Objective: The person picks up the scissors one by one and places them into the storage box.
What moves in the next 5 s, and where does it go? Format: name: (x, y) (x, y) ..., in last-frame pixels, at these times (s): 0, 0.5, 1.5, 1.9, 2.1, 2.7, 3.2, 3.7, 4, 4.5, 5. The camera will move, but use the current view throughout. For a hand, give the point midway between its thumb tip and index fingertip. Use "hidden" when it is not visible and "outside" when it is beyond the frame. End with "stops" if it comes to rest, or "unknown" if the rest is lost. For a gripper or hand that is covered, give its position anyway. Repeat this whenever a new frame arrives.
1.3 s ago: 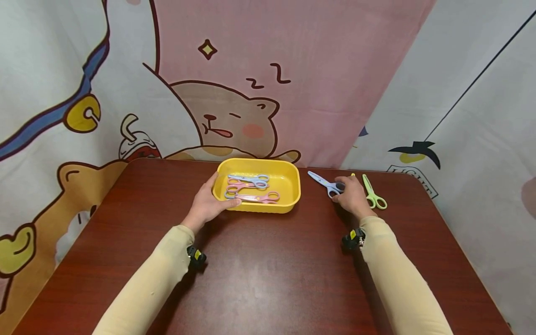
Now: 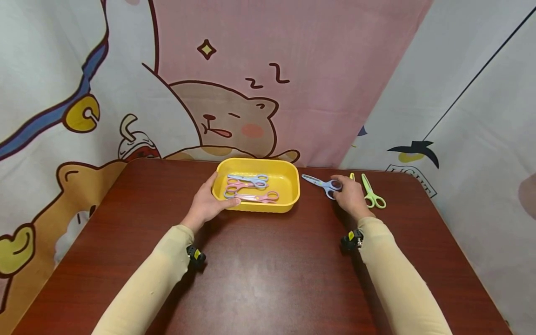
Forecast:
light blue scissors: (323, 184) (322, 182) (321, 181) (320, 184) (320, 185) (319, 185) (322, 180) (326, 175) (327, 171) (323, 169) (319, 169)
right hand: (339, 185) (339, 181) (338, 182) (337, 185) (336, 185) (336, 184) (339, 179) (343, 175) (345, 172) (341, 170) (336, 170)

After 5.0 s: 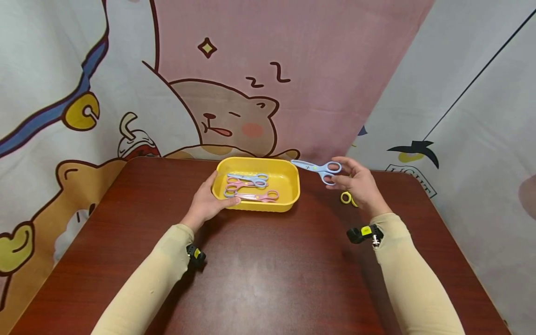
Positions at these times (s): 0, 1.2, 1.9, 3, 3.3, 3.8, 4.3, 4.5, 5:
light blue scissors: (319, 168) (303, 170) (295, 168) (282, 165) (278, 165) (274, 167) (269, 167) (267, 167) (263, 165)
right hand: (336, 169) (321, 168) (313, 166) (300, 163) (295, 163) (290, 164) (285, 163) (283, 163) (278, 161)

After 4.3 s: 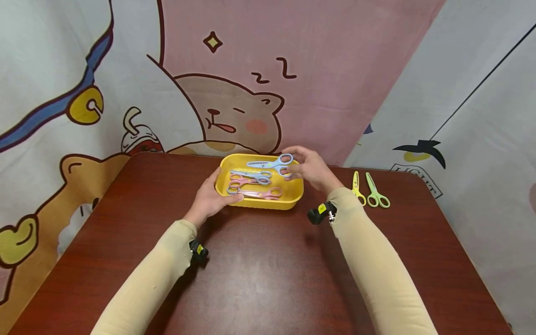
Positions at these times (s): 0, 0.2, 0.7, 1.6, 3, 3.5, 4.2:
light blue scissors: (273, 165) (272, 165) (267, 162) (260, 170) (256, 180) stops
right hand: (289, 161) (287, 160) (283, 159) (278, 165) (273, 178) stops

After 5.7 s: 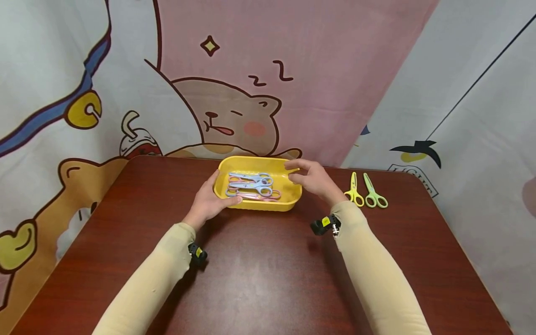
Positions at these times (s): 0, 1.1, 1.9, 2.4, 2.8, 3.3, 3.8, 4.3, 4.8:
right hand: (293, 172) (327, 176) (348, 183) (357, 188) (359, 190) (359, 191) stops

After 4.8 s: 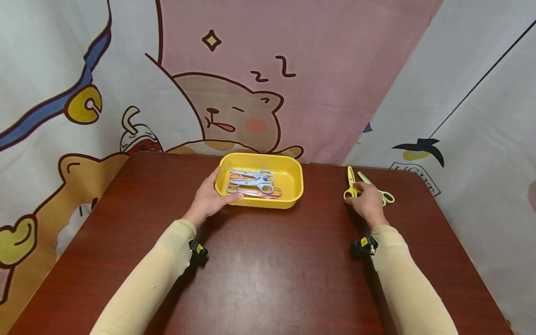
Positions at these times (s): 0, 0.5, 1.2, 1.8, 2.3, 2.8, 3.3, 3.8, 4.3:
yellow scissors: (352, 185) (349, 184) (345, 183) (344, 181) (344, 181) (343, 183) (341, 183) (337, 184) (332, 180)
right hand: (357, 191) (355, 191) (355, 189) (357, 184) (359, 183) (358, 185) (356, 184) (353, 184) (350, 180)

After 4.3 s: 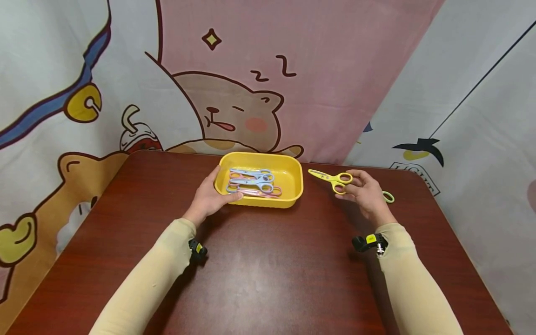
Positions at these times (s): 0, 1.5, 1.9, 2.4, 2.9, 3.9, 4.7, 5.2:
yellow scissors: (332, 180) (323, 174) (317, 175) (308, 175) (299, 174) (287, 173) (278, 171) (272, 173)
right hand: (350, 180) (340, 175) (334, 175) (326, 175) (317, 175) (305, 173) (297, 170) (290, 169)

